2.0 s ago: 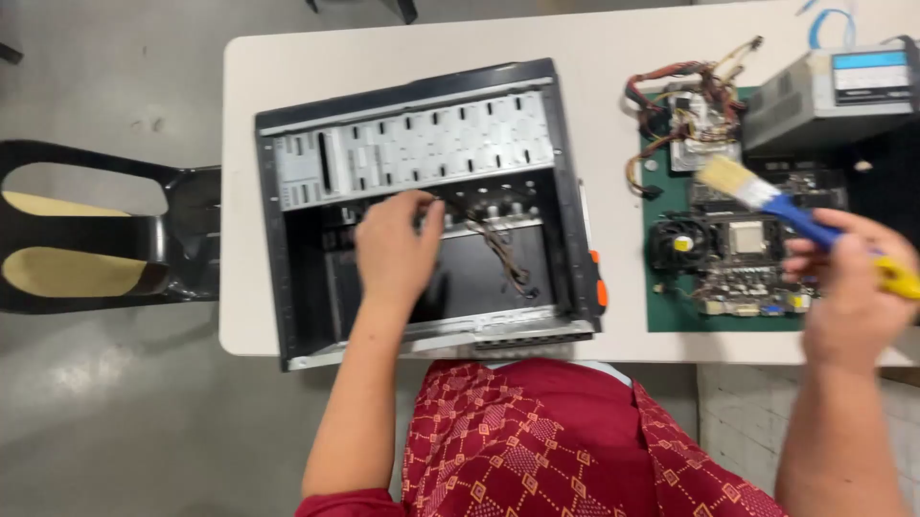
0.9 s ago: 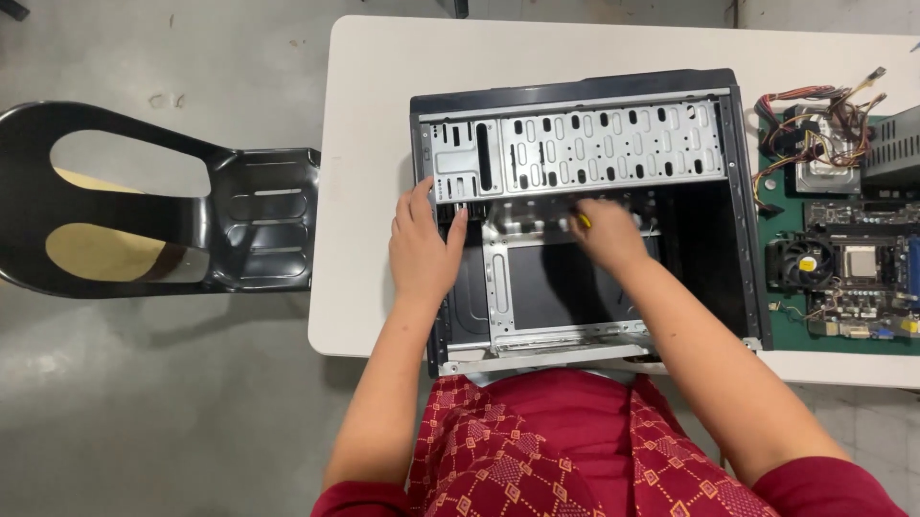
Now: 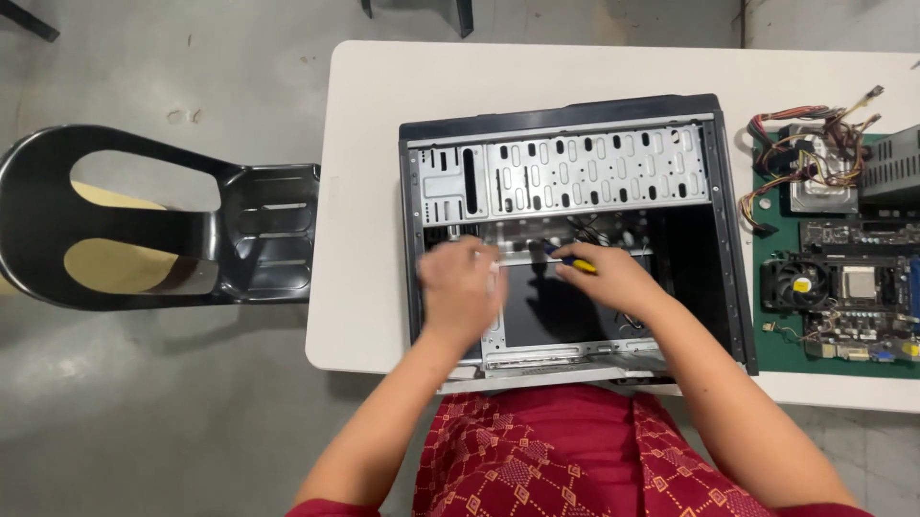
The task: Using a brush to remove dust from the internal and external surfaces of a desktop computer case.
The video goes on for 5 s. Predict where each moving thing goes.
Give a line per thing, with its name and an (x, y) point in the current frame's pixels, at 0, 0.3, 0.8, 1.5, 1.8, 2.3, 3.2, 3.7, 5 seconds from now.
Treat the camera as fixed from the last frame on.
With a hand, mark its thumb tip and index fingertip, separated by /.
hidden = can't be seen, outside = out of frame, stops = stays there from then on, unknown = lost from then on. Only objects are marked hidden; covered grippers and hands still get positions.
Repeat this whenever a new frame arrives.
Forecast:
paintbrush with blue and yellow handle: (555, 253) (641, 257) (723, 296) (705, 260) (680, 232) (657, 227) (621, 229) hidden (684, 234)
bundle of thin case wires: (601, 241) (617, 274) (625, 277) (588, 289) (559, 290) (533, 303) (520, 292) (514, 290) (508, 284)
left hand: (496, 268)/(494, 257) (587, 228)/(570, 231) (571, 201)/(569, 202) (557, 216)/(567, 235) (560, 235)/(559, 247) (545, 253)/(534, 251) (533, 242)/(522, 254) (525, 247)/(515, 257) (516, 255)/(509, 255)
right hand: (557, 267)/(555, 255) (651, 270)/(645, 261) (732, 320)/(722, 302) (712, 282)/(705, 256) (677, 236)/(676, 219) (657, 237)/(661, 221) (616, 240)/(622, 238) (601, 232)/(602, 243) (682, 243)/(684, 230)

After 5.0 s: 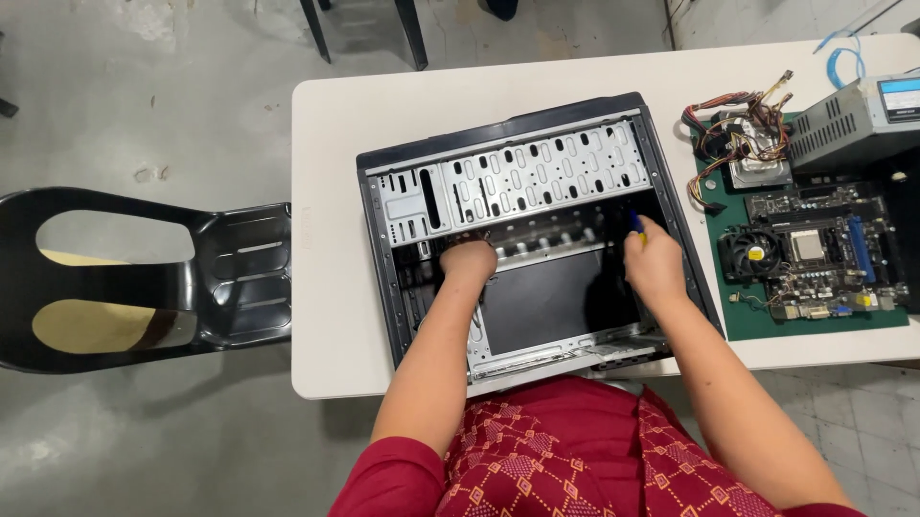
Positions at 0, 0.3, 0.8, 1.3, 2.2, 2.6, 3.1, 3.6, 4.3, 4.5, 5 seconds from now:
paintbrush with blue and yellow handle: (635, 225) (564, 243) (561, 228) hidden hidden hidden hidden (504, 234) (487, 235) (495, 251) (483, 263)
bundle of thin case wires: (479, 294) (478, 304) (479, 304) (425, 321) (423, 318) (422, 317) (421, 317) (528, 277) (546, 293) (526, 273) (526, 273)
left hand: (484, 266)/(478, 268) (484, 264)/(476, 264) (484, 266)/(479, 267) (482, 267)/(477, 265) (485, 271)/(480, 268) (484, 270)/(479, 269) (486, 267)/(481, 264) (501, 272)/(496, 271) (526, 297)/(517, 297) (540, 302)/(525, 297) (397, 206)/(347, 186)
right hand: (635, 234)/(635, 221) (571, 258)/(563, 238) (561, 240)/(561, 219) (568, 225)/(576, 227) (591, 209)/(581, 200) (612, 197)/(599, 185) (529, 223)/(526, 229) (506, 226)/(503, 231) (488, 240)/(494, 244) (499, 260)/(514, 270) (490, 280)/(489, 266)

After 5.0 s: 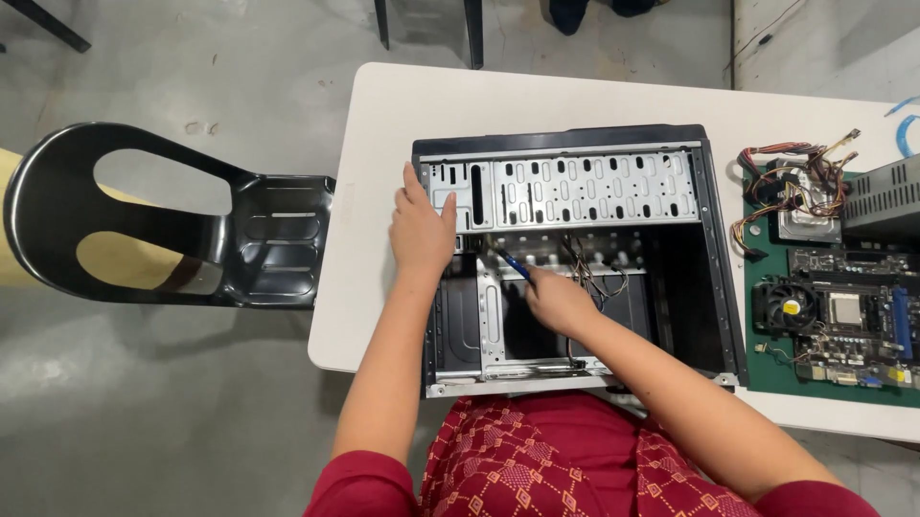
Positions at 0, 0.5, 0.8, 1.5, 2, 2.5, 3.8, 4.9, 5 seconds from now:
paintbrush with blue and yellow handle: (519, 269) (509, 255) (514, 251) hidden hidden hidden (636, 246) (543, 261) (516, 286)
right hand: (524, 287)/(524, 272) (527, 277)/(523, 268) (535, 271)/(527, 267) (536, 270)/(537, 272) (537, 266)/(537, 272) (552, 258)/(553, 265) (639, 269)/(639, 263) (542, 272)/(546, 266) (528, 297)/(526, 290)

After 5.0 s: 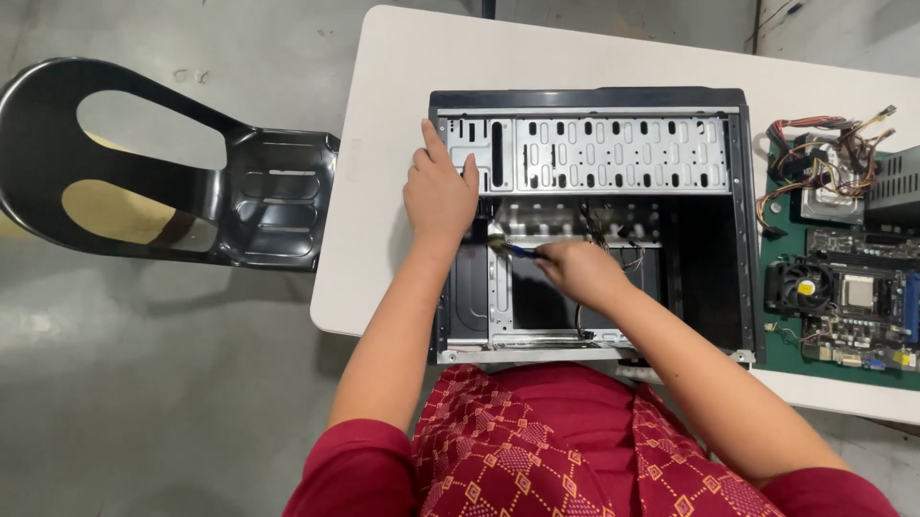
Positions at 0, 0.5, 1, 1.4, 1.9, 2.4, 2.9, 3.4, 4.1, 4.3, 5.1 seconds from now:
paintbrush with blue and yellow handle: (529, 254) (562, 235) (495, 305) (500, 274) (485, 303) (479, 215) (475, 232) (485, 217) (470, 220) hidden hidden
left hand: (470, 158)/(424, 126) (469, 159)/(423, 127) (469, 159)/(423, 127) (469, 158)/(422, 127) (451, 151)/(418, 124) (437, 152)/(423, 124) stops
right hand: (542, 265)/(539, 259) (573, 246)/(573, 241) (504, 303)/(504, 301) (510, 272)/(513, 272) (485, 299)/(483, 293) (471, 219)/(478, 215) (473, 238)/(472, 227) (477, 218)/(483, 217) (471, 242)/(474, 226) (470, 220)/(473, 220) (444, 208)/(457, 210)

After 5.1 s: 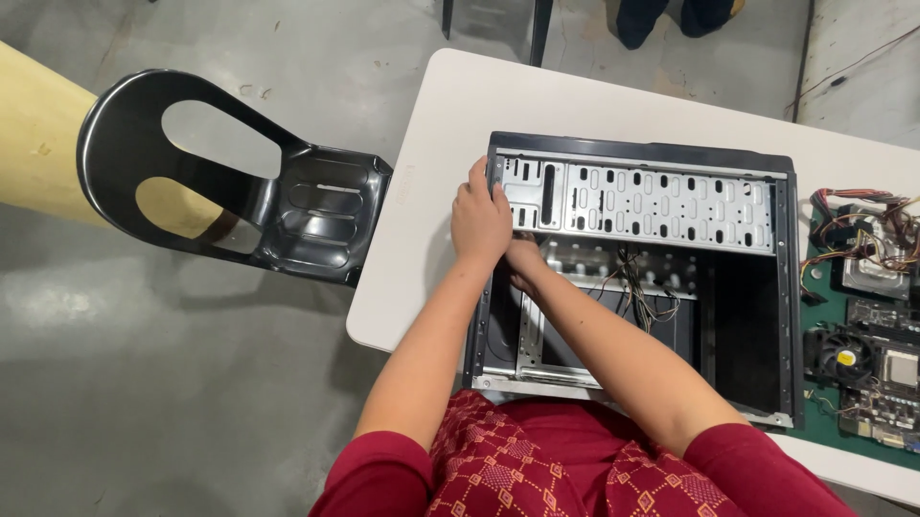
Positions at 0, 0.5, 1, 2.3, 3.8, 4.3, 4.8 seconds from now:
paintbrush with blue and yellow handle: hidden hidden hidden hidden (529, 312) (533, 271) (537, 283)
right hand: (489, 238)/(500, 241) (488, 236)/(495, 241) (490, 230)/(493, 236) (499, 229)/(498, 232) (535, 314)/(524, 307) (535, 286)/(529, 272) (538, 295)/(529, 280)

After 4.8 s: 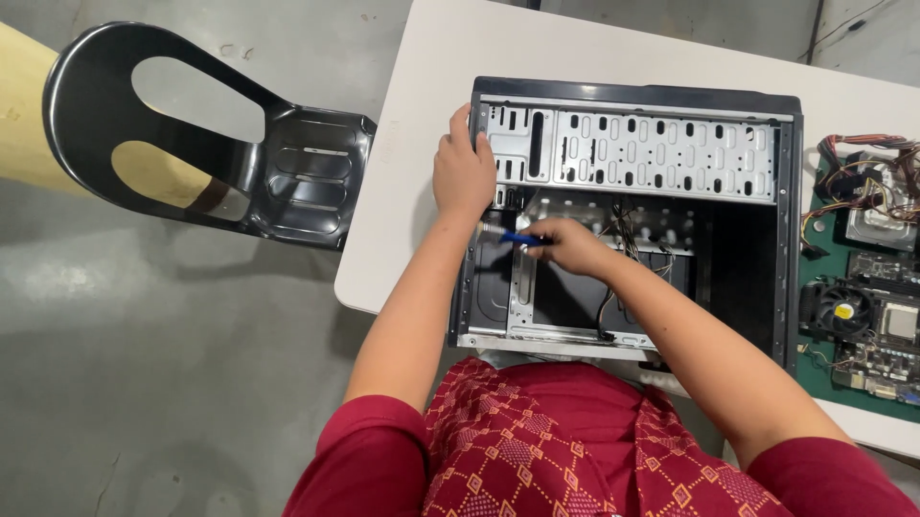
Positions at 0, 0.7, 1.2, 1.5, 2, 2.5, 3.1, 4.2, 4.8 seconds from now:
paintbrush with blue and yellow handle: (526, 240) (513, 277) (516, 253) (514, 302) (520, 246) (517, 233) (513, 314) (506, 266) (521, 292)
right hand: (527, 252)/(518, 238) (526, 282)/(520, 277) (516, 273)/(507, 252) (535, 300)/(521, 299) (526, 261)/(518, 246) (535, 238)/(515, 234) (537, 320)/(521, 316) (510, 284)/(503, 278) (537, 293)/(512, 291)

